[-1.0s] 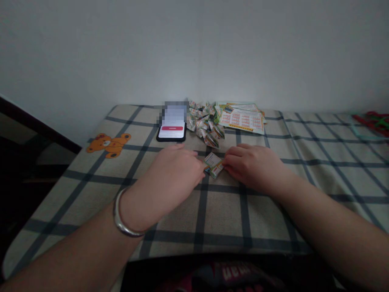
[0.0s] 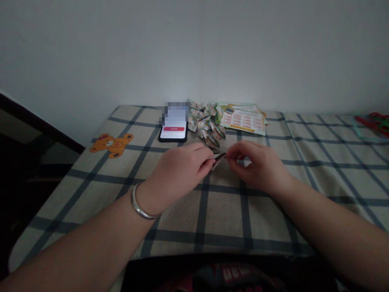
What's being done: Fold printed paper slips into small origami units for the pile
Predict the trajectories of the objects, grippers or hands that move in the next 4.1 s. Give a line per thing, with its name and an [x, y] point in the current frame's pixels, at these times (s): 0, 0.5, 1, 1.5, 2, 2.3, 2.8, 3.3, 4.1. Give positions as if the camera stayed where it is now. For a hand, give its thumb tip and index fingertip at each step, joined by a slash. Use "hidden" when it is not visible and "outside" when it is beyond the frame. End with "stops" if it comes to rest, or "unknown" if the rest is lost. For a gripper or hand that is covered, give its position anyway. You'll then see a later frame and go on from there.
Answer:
small folded printed paper slip: [218, 160] [219, 160] [216, 170] [217, 173] [219, 175] [212, 169] [211, 166] [216, 160] [220, 150]
left hand: [211, 161]/[208, 164] [213, 161]/[214, 163] [216, 160]/[219, 163] [217, 161]/[218, 167] [218, 164]/[219, 171] [217, 161]/[217, 164] [222, 161]/[221, 165] [229, 170]/[226, 149] [214, 154]/[209, 162]
right hand: [231, 161]/[228, 159] [227, 159]/[222, 156] [223, 165]/[223, 165] [221, 166]/[223, 165] [220, 169]/[222, 168] [222, 167]/[223, 165] [224, 167]/[225, 167] [230, 160]/[231, 160] [229, 151]/[233, 153]

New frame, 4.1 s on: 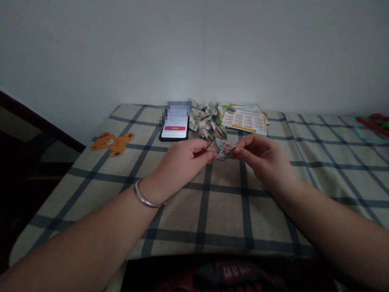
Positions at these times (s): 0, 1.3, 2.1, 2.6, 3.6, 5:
small folded printed paper slip: [222, 149] [221, 150] [219, 157] [221, 154] [222, 162] [219, 167]
left hand: [215, 153]/[210, 162] [209, 152]/[205, 160] [212, 153]/[213, 157] [212, 154]/[208, 158] [212, 164]/[215, 162] [212, 173]/[209, 172]
right hand: [231, 150]/[235, 153] [226, 154]/[231, 156] [227, 161]/[230, 164] [228, 157]/[230, 157] [230, 165]/[230, 166] [228, 172]/[224, 173]

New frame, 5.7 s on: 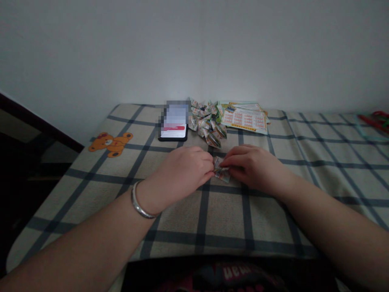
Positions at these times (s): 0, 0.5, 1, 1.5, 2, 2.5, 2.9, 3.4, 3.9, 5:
left hand: [213, 173]/[211, 172] [212, 174]/[209, 173] [214, 167]/[210, 168] [211, 164]/[209, 166] [212, 165]/[210, 167] [214, 171]/[212, 169] [212, 168]/[210, 171] [216, 167]/[212, 170] [215, 164]/[214, 162] [216, 163]/[215, 163]
right hand: [228, 169]/[221, 168] [232, 167]/[230, 170] [230, 163]/[228, 165] [229, 162]/[228, 165] [220, 165]/[226, 170] [223, 171]/[228, 171] [224, 170]/[224, 170] [224, 166]/[226, 173] [228, 163]/[227, 166] [228, 165]/[227, 166]

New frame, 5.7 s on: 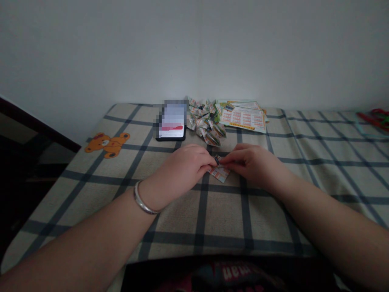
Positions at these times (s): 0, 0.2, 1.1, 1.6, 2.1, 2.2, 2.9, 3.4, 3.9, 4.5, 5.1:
small folded printed paper slip: [219, 170] [220, 169] [219, 168] [218, 168] [218, 168] [219, 167] [219, 167] [217, 168] [216, 163] [215, 164] [218, 160]
left hand: [210, 167]/[216, 167] [210, 168]/[216, 169] [210, 172]/[212, 173] [203, 171]/[210, 173] [201, 169]/[207, 173] [200, 169]/[207, 173] [200, 169]/[205, 171] [201, 167]/[204, 170] [206, 165]/[208, 156] [212, 160]/[214, 156] [211, 159]/[211, 162]
right hand: [226, 165]/[219, 164] [226, 164]/[219, 163] [226, 168]/[223, 171] [229, 168]/[226, 171] [238, 169]/[232, 172] [238, 169]/[232, 172] [240, 169]/[231, 170] [226, 165]/[230, 164] [227, 162]/[229, 162] [224, 164]/[222, 154] [225, 162]/[226, 160]

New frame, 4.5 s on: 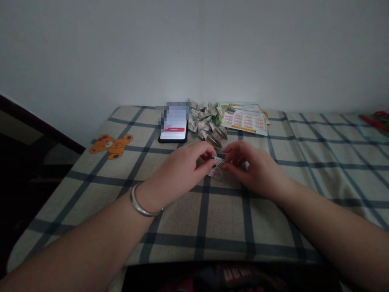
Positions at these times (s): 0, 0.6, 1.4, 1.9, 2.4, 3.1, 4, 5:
small folded printed paper slip: [216, 165] [220, 162] [219, 159] [217, 158] [216, 167] [220, 175] [223, 168] [221, 165]
left hand: [214, 162]/[216, 158] [213, 161]/[212, 164] [210, 157]/[211, 158] [203, 155]/[208, 155] [206, 165]/[210, 164] [215, 175]/[214, 172] [212, 174]/[213, 171] [216, 170]/[214, 169]
right hand: [225, 166]/[224, 156] [226, 164]/[227, 162] [226, 167]/[224, 161] [228, 165]/[220, 162] [228, 172]/[217, 169] [230, 180]/[224, 181] [233, 172]/[236, 175] [228, 167]/[227, 168]

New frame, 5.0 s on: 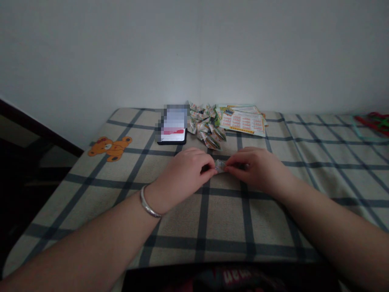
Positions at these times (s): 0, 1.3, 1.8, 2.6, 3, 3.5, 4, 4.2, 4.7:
right hand: [227, 168]/[226, 169] [226, 166]/[228, 169] [228, 166]/[223, 165] [225, 168]/[221, 167] [225, 168]/[222, 166] [229, 168]/[224, 169] [231, 173]/[223, 178] [230, 173]/[225, 175] [234, 172]/[231, 175]

